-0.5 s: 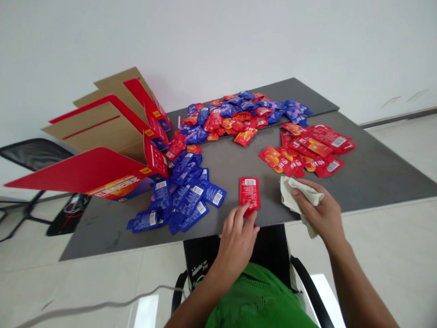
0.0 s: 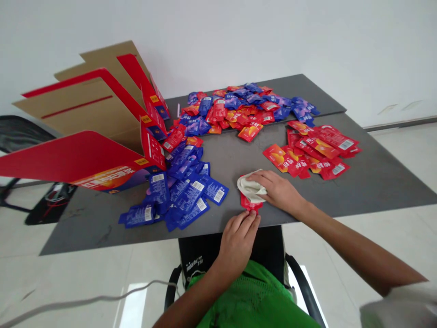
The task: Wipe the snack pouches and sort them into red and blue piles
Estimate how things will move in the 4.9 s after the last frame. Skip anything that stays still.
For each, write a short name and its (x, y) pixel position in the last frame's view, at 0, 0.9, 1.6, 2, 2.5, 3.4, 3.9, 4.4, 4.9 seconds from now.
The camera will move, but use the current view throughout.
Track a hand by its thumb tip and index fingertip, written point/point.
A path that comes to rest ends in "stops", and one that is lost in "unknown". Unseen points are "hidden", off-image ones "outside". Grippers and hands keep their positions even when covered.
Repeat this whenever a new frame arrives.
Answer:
white cloth: (251, 187) (247, 164) (247, 170) (245, 185) (287, 190) (298, 197) (294, 203) (295, 215) (299, 217)
red snack pouch: (251, 197) (251, 193) (251, 194) (251, 197) (250, 189) (244, 176) (257, 186) (330, 136) (329, 135)
left hand: (254, 229)/(260, 217) (255, 229)/(260, 218) (255, 228)/(260, 218) (255, 227)/(260, 218) (261, 212)/(257, 196) (248, 185)/(244, 190) (255, 178)/(256, 193) (342, 128)/(343, 139) unknown
right hand: (255, 191)/(244, 180) (250, 169)/(242, 155) (250, 174)/(242, 159) (248, 188)/(238, 177) (289, 189)/(290, 176) (301, 194)/(300, 182) (297, 200)/(295, 188) (295, 208)/(288, 197) (296, 208)/(290, 199)

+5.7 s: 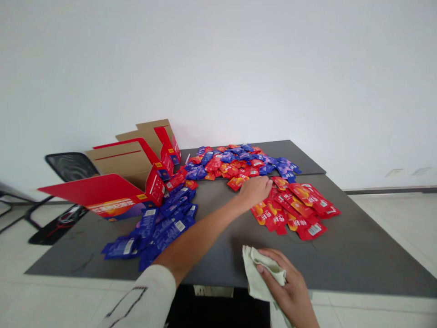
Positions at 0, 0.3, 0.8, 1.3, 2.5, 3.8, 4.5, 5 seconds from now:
white cloth: (260, 272) (260, 272) (260, 271) (261, 269) (269, 260) (226, 228) (226, 220) (224, 236)
red snack pouch: (236, 183) (242, 180) (241, 179) (240, 181) (227, 250) (226, 252) (226, 250) (225, 255)
left hand: (270, 183)/(269, 188) (248, 184)/(242, 179) (245, 186)/(240, 178) (240, 177)/(238, 182) (238, 287)/(231, 255) (222, 290)/(231, 278) stops
right hand: (261, 267)/(259, 255) (261, 266)/(258, 254) (261, 264)/(259, 253) (261, 264)/(259, 252) (264, 254)/(270, 242) (229, 229)/(224, 219) (228, 224)/(224, 213) (228, 240)/(220, 228)

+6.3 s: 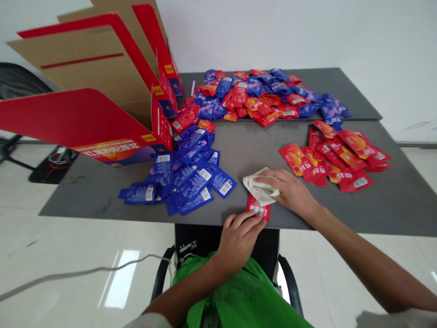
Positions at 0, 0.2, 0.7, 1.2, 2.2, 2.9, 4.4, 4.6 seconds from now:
white cloth: (260, 188) (267, 167) (259, 186) (257, 219) (316, 215) (313, 214) (267, 165) (277, 167)
red snack pouch: (259, 204) (260, 199) (259, 203) (260, 193) (262, 199) (271, 191) (267, 190) (267, 191)
left hand: (259, 230)/(265, 223) (260, 230)/(266, 222) (260, 230)/(266, 223) (258, 230)/(260, 231) (268, 189)/(259, 171) (262, 225)/(271, 216) (265, 228)/(268, 220) (265, 229)/(269, 221)
right hand: (265, 190)/(253, 181) (271, 172)/(261, 159) (262, 189)/(251, 181) (266, 218)/(250, 211) (317, 211)/(321, 201) (316, 208)/(318, 197) (272, 167)/(265, 155) (279, 173)/(273, 156)

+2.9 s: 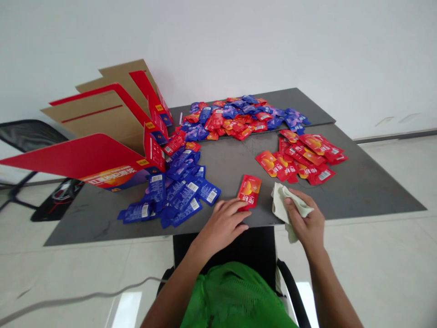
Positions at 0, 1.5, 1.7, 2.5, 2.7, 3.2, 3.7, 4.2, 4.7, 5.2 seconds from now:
white cloth: (287, 207) (246, 171) (250, 171) (288, 190) (298, 211) stops
red snack pouch: (249, 192) (246, 192) (246, 193) (249, 185) (252, 185) (251, 189) (294, 151) (303, 143) (304, 150) (302, 149)
left hand: (246, 225)/(252, 215) (250, 228)/(252, 220) (250, 228)/(253, 220) (254, 199)/(249, 188) (261, 192)/(248, 179) (252, 181)/(251, 192) (291, 147)/(296, 159) (308, 139)/(312, 148) (303, 151)/(301, 164) (288, 134)/(284, 144)
right hand: (287, 200)/(289, 192) (250, 172)/(243, 164) (253, 176)/(245, 163) (287, 190)/(289, 178) (297, 208)/(299, 198) (296, 207)/(298, 198) (295, 208)/(295, 199) stops

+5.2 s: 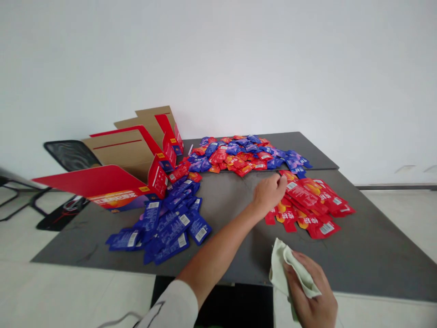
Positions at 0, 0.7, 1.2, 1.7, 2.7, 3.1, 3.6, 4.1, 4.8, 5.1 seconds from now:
white cloth: (289, 271) (289, 271) (289, 267) (290, 268) (290, 267) (291, 267) (234, 251) (237, 208) (238, 209) (235, 238)
red snack pouch: (244, 169) (246, 168) (249, 167) (247, 236) (239, 236) (237, 236) (238, 231) (238, 235) stops
left hand: (283, 178)/(281, 186) (256, 175)/(253, 169) (257, 168)/(253, 165) (246, 217)/(240, 227) (236, 239)/(232, 219) (246, 288)/(246, 261) (241, 284)/(246, 271) (243, 282)/(246, 268) (244, 285)/(246, 270) (243, 286)/(245, 272)
right hand: (288, 269)/(290, 257) (289, 269)/(291, 257) (289, 267)/(293, 256) (289, 267)/(294, 256) (287, 263)/(294, 253) (287, 262)/(294, 250) (242, 251)/(232, 237) (240, 212)/(234, 201) (240, 213)/(234, 200) (238, 243)/(228, 231)

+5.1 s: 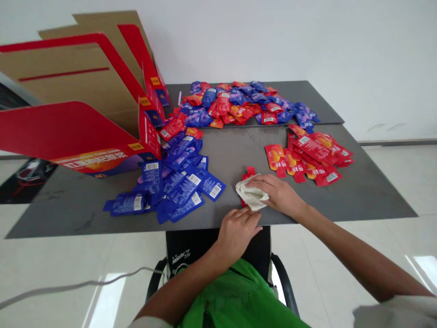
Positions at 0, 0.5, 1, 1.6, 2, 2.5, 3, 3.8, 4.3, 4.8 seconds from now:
white cloth: (251, 192) (254, 199) (252, 162) (250, 174) (289, 183) (295, 207) (296, 207) (252, 202) (255, 187) (254, 162)
red snack pouch: (250, 190) (251, 184) (252, 190) (252, 192) (252, 185) (251, 191) (262, 184) (256, 184) (254, 195) (255, 189)
left hand: (259, 227)/(260, 217) (259, 227)/(259, 218) (260, 226)/(261, 217) (260, 226)/(261, 217) (266, 205)/(263, 199) (259, 181)/(248, 167) (262, 194)/(267, 192) (256, 226)/(262, 218) stops
right hand: (255, 195)/(244, 186) (259, 197)/(248, 185) (255, 164)/(249, 153) (252, 176)/(246, 166) (286, 182)/(291, 167) (296, 204)/(298, 195) (295, 204)/(297, 194) (256, 202)/(246, 191) (261, 187)/(251, 174) (259, 166)/(251, 155)

